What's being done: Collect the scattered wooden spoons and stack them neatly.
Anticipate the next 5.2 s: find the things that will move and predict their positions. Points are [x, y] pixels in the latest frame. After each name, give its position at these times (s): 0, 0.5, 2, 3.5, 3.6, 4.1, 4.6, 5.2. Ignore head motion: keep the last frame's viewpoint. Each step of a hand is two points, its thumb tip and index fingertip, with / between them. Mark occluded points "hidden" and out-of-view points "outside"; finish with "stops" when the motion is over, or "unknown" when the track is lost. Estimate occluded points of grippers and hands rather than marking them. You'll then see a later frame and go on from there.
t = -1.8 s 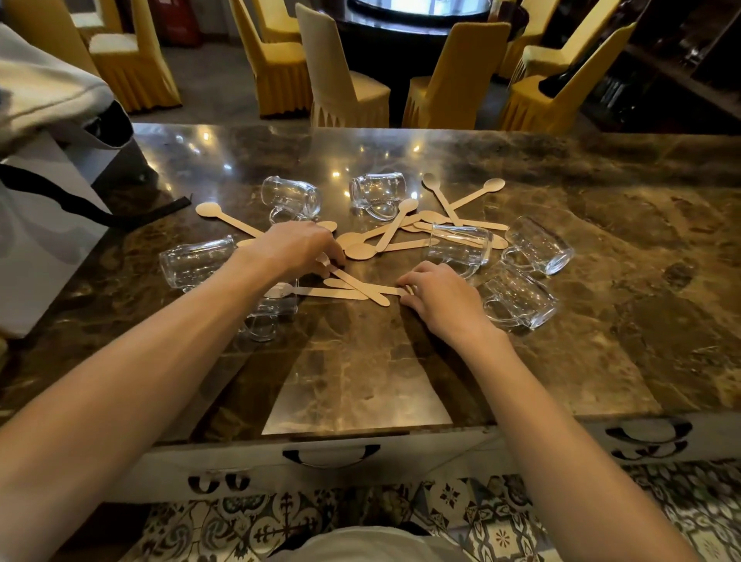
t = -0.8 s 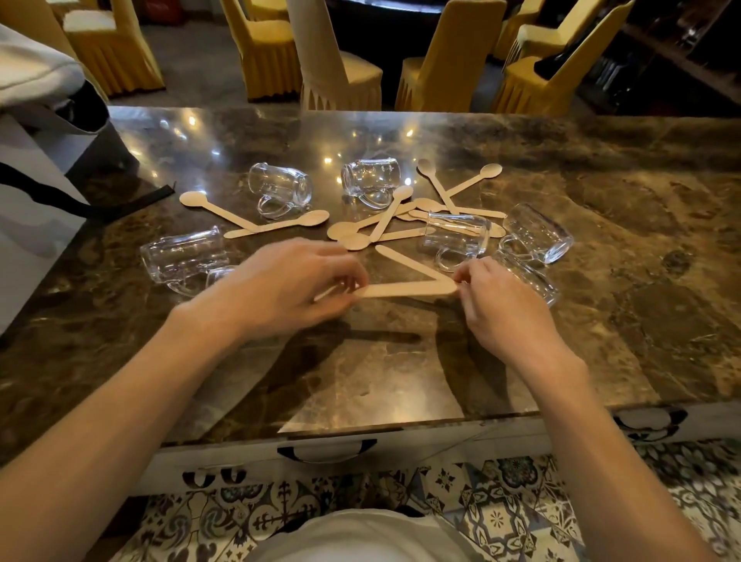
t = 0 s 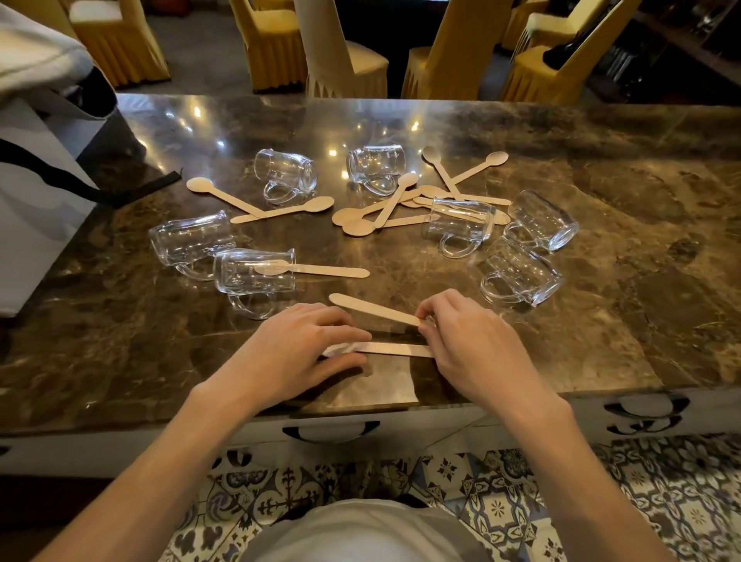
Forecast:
wooden spoon: [394, 315] [386, 345] [399, 350] stops
wooden spoon: [310, 269] [310, 269] [330, 256] [386, 346] stops
wooden spoon: [395, 200] [395, 200] [377, 206] [404, 303] [401, 312] [398, 328] [411, 330] [411, 330]
left hand: [368, 354]/[377, 332] [344, 267]/[340, 256] [326, 255]/[320, 249] [385, 349]/[394, 333] [385, 349]/[394, 333] [344, 271]/[347, 258] [224, 180]/[237, 171] [228, 198]/[246, 192]
right hand: [419, 320]/[416, 313] [407, 338]/[406, 333] [383, 203]/[378, 194] [393, 303]/[383, 293] [392, 308]/[382, 299] [380, 321]/[373, 309] [390, 223]/[382, 216] [388, 226]/[377, 218]

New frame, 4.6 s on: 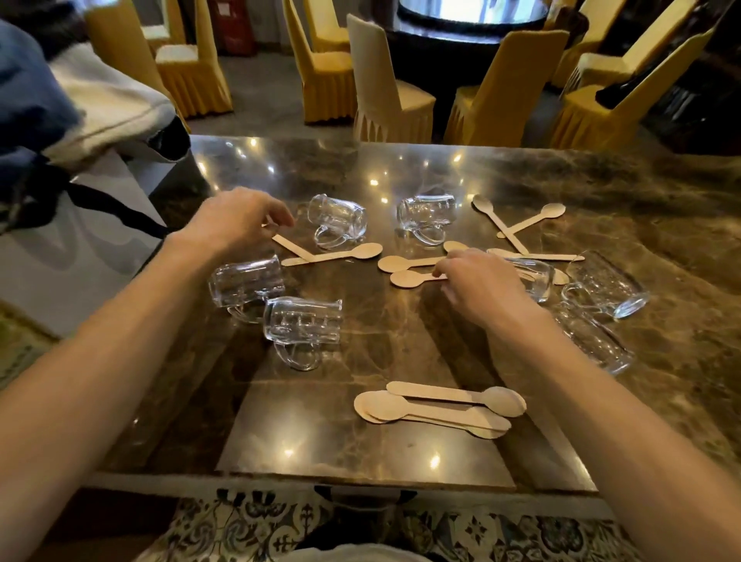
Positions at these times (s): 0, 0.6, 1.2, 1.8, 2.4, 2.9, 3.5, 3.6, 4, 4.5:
wooden spoon: [284, 242] [284, 239] [312, 207] [394, 264] [436, 360] [429, 386] [423, 382] stops
wooden spoon: [434, 277] [435, 280] [421, 261] [432, 322] [420, 400] [426, 403] [433, 399] stops
left hand: [281, 227]/[294, 219] [282, 241]/[299, 236] [317, 215]/[319, 207] [392, 272]/[404, 258] [444, 363]/[454, 353] [448, 379]/[460, 368] [438, 351]/[438, 337] [404, 301]/[404, 291] [347, 255]/[350, 244] [359, 248]/[358, 244]
right hand: [442, 279]/[433, 269] [438, 280]/[427, 269] [415, 258]/[415, 248] [434, 334]/[428, 314] [415, 404]/[425, 408] [440, 390]/[442, 392] [452, 302]/[448, 296] [448, 283]/[441, 275] [430, 262]/[421, 256] [427, 262]/[420, 259]

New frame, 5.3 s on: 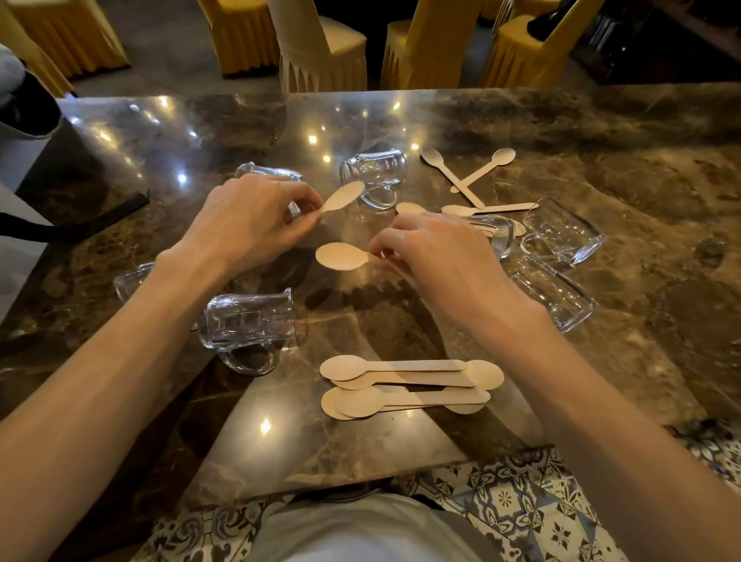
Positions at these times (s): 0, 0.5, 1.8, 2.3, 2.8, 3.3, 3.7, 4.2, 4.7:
wooden spoon: [313, 212] [377, 273] [398, 369] [390, 365] stops
wooden spoon: [377, 258] [393, 358] stops
wooden spoon: [452, 177] [452, 177] [452, 177] [452, 177] [454, 176] [448, 183] [454, 176] [451, 149] [410, 223]
wooden spoon: [490, 209] [490, 209] [490, 209] [494, 210] [480, 213] [472, 217] [478, 203] [504, 179] [445, 285]
left hand: [327, 211]/[326, 202] [391, 277]/[394, 262] [424, 370]/[428, 352] [440, 192]/[446, 182] [448, 173]/[461, 159] [441, 172]/[458, 164] [442, 167]/[459, 157] [435, 151]/[442, 135] [409, 236]/[406, 220]
right hand: [379, 263]/[370, 248] [390, 360]/[377, 341] [453, 348]/[452, 331] [528, 211]/[528, 199] [501, 201]/[488, 195] [480, 206]/[474, 197] [489, 198]/[485, 189] [518, 175]/[512, 166] [452, 288]/[442, 276]

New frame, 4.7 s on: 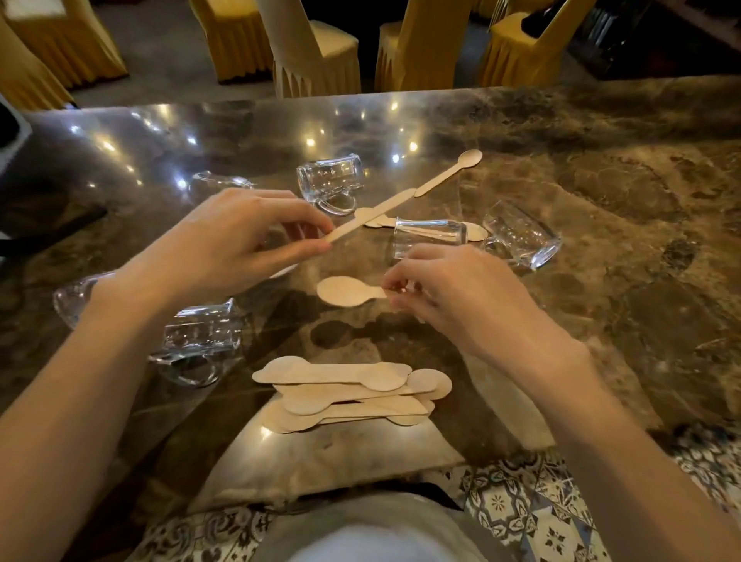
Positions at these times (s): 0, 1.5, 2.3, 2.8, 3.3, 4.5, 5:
wooden spoon: [342, 231] [351, 358] stops
wooden spoon: [390, 292] [354, 370] stops
wooden spoon: [446, 175] [446, 175] [452, 169] [451, 175] [446, 175] [405, 200] [384, 283]
wooden spoon: [431, 228] [431, 228] [431, 228] [440, 221] [437, 207] [381, 252] [352, 347]
left hand: [328, 246]/[337, 228] [355, 349]/[366, 334] [416, 212]/[420, 207] [438, 222]/[445, 217] [436, 209]/[441, 202] [369, 266]/[379, 258] [352, 350]/[362, 341]
right hand: [387, 296]/[380, 283] [408, 293]/[403, 272] [455, 170]/[444, 157] [441, 179]/[434, 167] [437, 177]/[436, 166] [401, 202]/[393, 190] [374, 281]/[365, 272]

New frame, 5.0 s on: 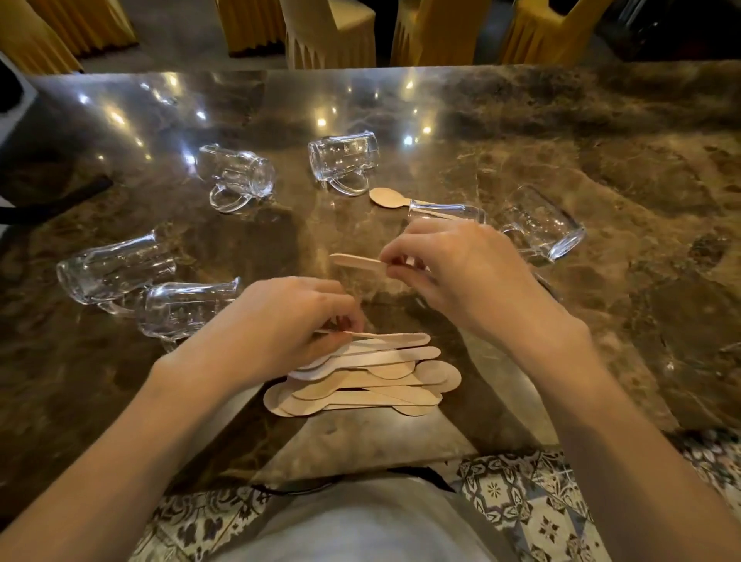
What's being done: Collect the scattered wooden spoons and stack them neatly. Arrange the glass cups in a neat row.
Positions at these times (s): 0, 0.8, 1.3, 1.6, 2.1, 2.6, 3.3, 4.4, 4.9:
wooden spoon: [396, 269] [366, 334] [381, 316] stops
wooden spoon: [359, 335] [346, 338] [345, 323] stops
wooden spoon: [419, 206] [419, 206] [419, 206] [406, 205] [378, 183] [337, 328] [335, 383] [369, 373] [369, 373]
left hand: [359, 338]/[370, 328] [342, 330]/[355, 318] [320, 355]/[322, 313] [276, 404]/[274, 345] [278, 416]/[270, 353] [276, 417]/[269, 353] [272, 420]/[268, 352] [161, 349]/[173, 277] [161, 351]/[169, 277]
right hand: [385, 267]/[375, 257] [351, 319]/[338, 317] [388, 207]/[395, 187] [375, 212]/[386, 193] [369, 185]/[362, 163] [309, 346]/[301, 304] [288, 392]/[280, 347] [456, 258]/[450, 200] [447, 256]/[444, 201]

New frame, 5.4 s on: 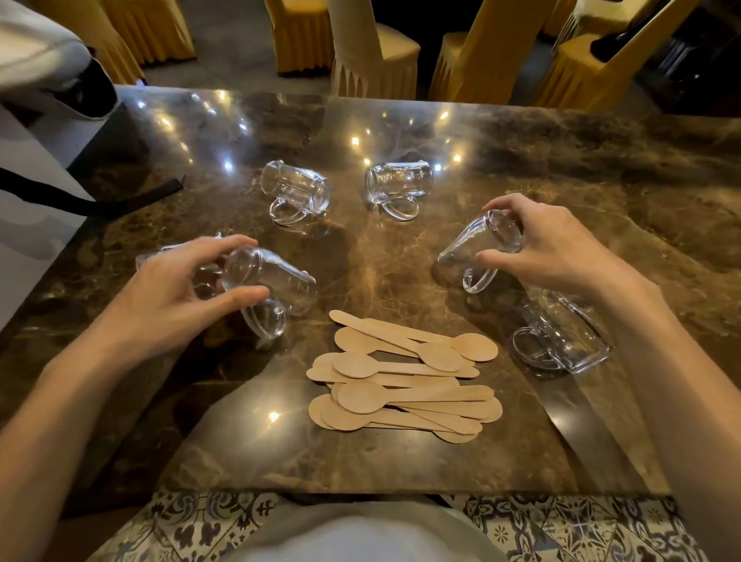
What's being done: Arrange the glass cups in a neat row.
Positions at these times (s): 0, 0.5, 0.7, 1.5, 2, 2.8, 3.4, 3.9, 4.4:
small glass cup with handle: [270, 282] [356, 219] [368, 218] [379, 220] stops
small glass cup with handle: [479, 248] [444, 222] [434, 221] [419, 221] stops
small glass cup with handle: [182, 264] [182, 264] [182, 264] [182, 264] [182, 264] [182, 264] [186, 267] [211, 250] [287, 208]
small glass cup with handle: [565, 331] [565, 331] [565, 331] [565, 331] [565, 331] [565, 331] [566, 340] [556, 291] [512, 227]
left hand: [263, 294]/[267, 237] [389, 219]/[360, 168] [402, 220]/[375, 172] [406, 225]/[377, 182] [365, 198]/[343, 154] [296, 275]/[299, 240] [170, 291]/[148, 244] [195, 260]/[171, 207] [307, 211]/[305, 151]
right hand: [469, 257]/[480, 207] [420, 231]/[441, 188] [414, 234]/[435, 192] [405, 233]/[420, 199] [426, 221]/[449, 161] [533, 344]/[564, 295] [540, 351]/[587, 315] [527, 297]/[573, 243] [486, 240]/[508, 179]

